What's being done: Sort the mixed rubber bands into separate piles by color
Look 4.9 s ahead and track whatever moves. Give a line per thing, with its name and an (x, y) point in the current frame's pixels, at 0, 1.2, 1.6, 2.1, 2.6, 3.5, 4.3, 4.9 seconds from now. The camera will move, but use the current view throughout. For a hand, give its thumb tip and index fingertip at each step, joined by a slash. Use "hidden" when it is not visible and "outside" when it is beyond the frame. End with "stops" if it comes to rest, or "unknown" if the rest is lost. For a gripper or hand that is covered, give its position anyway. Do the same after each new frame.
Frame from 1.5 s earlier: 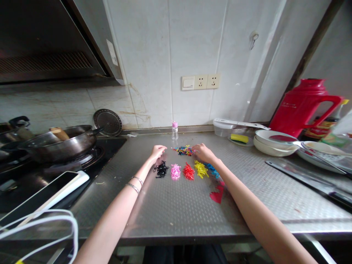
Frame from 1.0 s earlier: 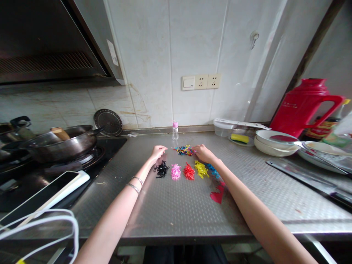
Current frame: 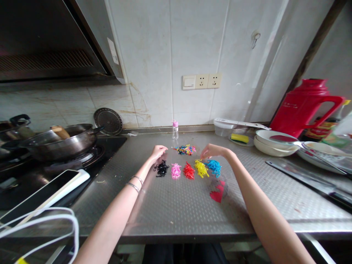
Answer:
yellow rubber band: hidden hidden (179, 150) (186, 148) (198, 161) hidden hidden hidden
left hand: (167, 149)/(168, 150) (177, 150)/(178, 151) (177, 149)/(178, 151) (186, 149)/(186, 150) (197, 161)/(197, 163) (164, 148)/(165, 150) stops
right hand: (203, 158)/(201, 159) (206, 151)/(205, 152) (206, 151)/(205, 152) (206, 151)/(204, 152) (206, 151)/(204, 152) (195, 153)/(193, 154) (192, 152)/(192, 153) (194, 152)/(195, 155)

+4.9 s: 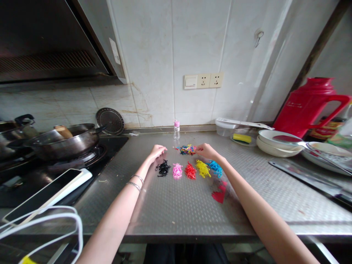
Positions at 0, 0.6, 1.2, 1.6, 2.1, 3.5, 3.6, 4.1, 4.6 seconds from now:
yellow rubber band: (195, 150) (200, 160) hidden hidden hidden hidden hidden hidden hidden
left hand: (166, 149)/(167, 151) (166, 149)/(167, 152) (179, 152)/(179, 152) (180, 152)/(181, 152) (181, 152)/(181, 153) (179, 153)/(180, 154) stops
right hand: (196, 152)/(196, 155) (203, 159)/(202, 161) (206, 149)/(205, 152) stops

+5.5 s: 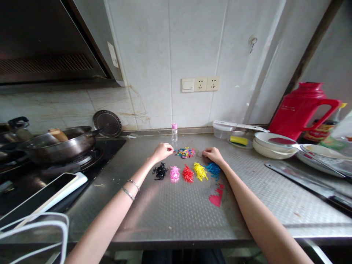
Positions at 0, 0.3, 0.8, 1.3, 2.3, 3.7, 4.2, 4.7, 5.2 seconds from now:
black rubber band: (174, 152) (165, 162) (162, 164) hidden hidden hidden hidden hidden hidden
black rubber band: hidden hidden hidden hidden hidden hidden (184, 155) (185, 154) (169, 158)
left hand: (173, 151)/(174, 152) (164, 161)/(164, 163) (161, 164)/(161, 165) (159, 157)/(159, 158) stops
right hand: (204, 152)/(203, 155) (205, 152)/(204, 155) (205, 152)/(204, 156) (189, 157)/(185, 156) (187, 157)/(183, 155) (187, 156)/(184, 153) (185, 158)/(185, 160) (187, 157)/(186, 158) (172, 157)/(171, 158)

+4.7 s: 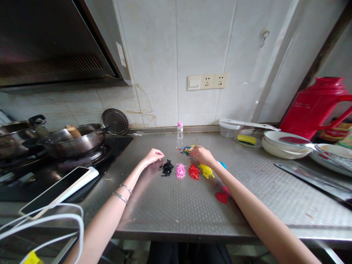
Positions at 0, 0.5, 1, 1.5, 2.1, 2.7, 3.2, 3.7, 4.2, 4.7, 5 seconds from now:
black rubber band: (190, 152) (175, 156) (171, 161) hidden hidden hidden hidden hidden hidden hidden hidden
pink rubber band: hidden hidden hidden hidden hidden hidden hidden (191, 153) (190, 152) (179, 162) hidden
left hand: (165, 156)/(165, 157) (164, 157)/(164, 158) (163, 157)/(164, 158) (165, 156)/(165, 157) (175, 165)/(175, 166) (170, 162)/(171, 164) (179, 157)/(180, 157) (192, 155)/(190, 156) (189, 154)/(189, 156) (179, 163)/(179, 164) (180, 160)/(180, 160)
right hand: (192, 154)/(191, 156) (178, 154)/(177, 156) (174, 160)/(172, 160) (197, 148)/(196, 148) (207, 145)/(205, 146) (218, 147)/(217, 148) (220, 148)/(219, 150) stops

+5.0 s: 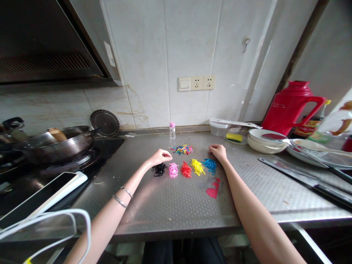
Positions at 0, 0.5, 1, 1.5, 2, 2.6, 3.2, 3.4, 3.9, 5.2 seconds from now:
red rubber band: hidden hidden (190, 152) (188, 150) (186, 159) hidden hidden hidden hidden hidden
left hand: (172, 160)/(172, 160) (168, 153)/(168, 154) (168, 154)/(167, 155) (167, 154)/(167, 155) (167, 155)/(167, 156) (167, 157)/(167, 158) (171, 152)/(172, 153) (182, 143)/(183, 145) (178, 144)/(179, 145) (171, 151)/(172, 153)
right hand: (211, 148)/(209, 148) (194, 151)/(192, 151) (191, 152)/(190, 154) (190, 152)/(187, 152) (189, 160)/(186, 161) (203, 149)/(201, 149) (206, 149)/(204, 148) stops

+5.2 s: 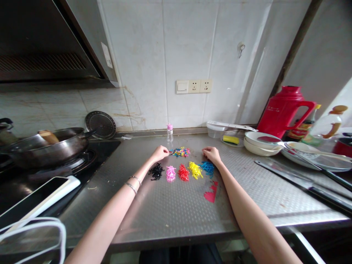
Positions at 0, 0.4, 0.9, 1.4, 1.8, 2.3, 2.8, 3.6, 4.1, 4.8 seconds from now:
black rubber band: (170, 153) (172, 154) (170, 153) (159, 163) hidden hidden hidden hidden hidden hidden
left hand: (168, 154)/(169, 155) (170, 156)/(170, 155) (169, 154)/(169, 156) (158, 163)/(157, 164) (156, 157)/(155, 159) (157, 155)/(157, 157) (158, 155)/(158, 157) (163, 156)/(164, 157) (174, 156)/(174, 156) (171, 152)/(172, 153)
right hand: (204, 151)/(202, 151) (205, 151)/(202, 151) (204, 151)/(202, 152) (204, 152)/(201, 152) (200, 152)/(197, 152) (188, 156)/(189, 156) (188, 153)/(188, 154) (186, 153)/(185, 155) (200, 151)/(199, 153) (201, 151)/(200, 152)

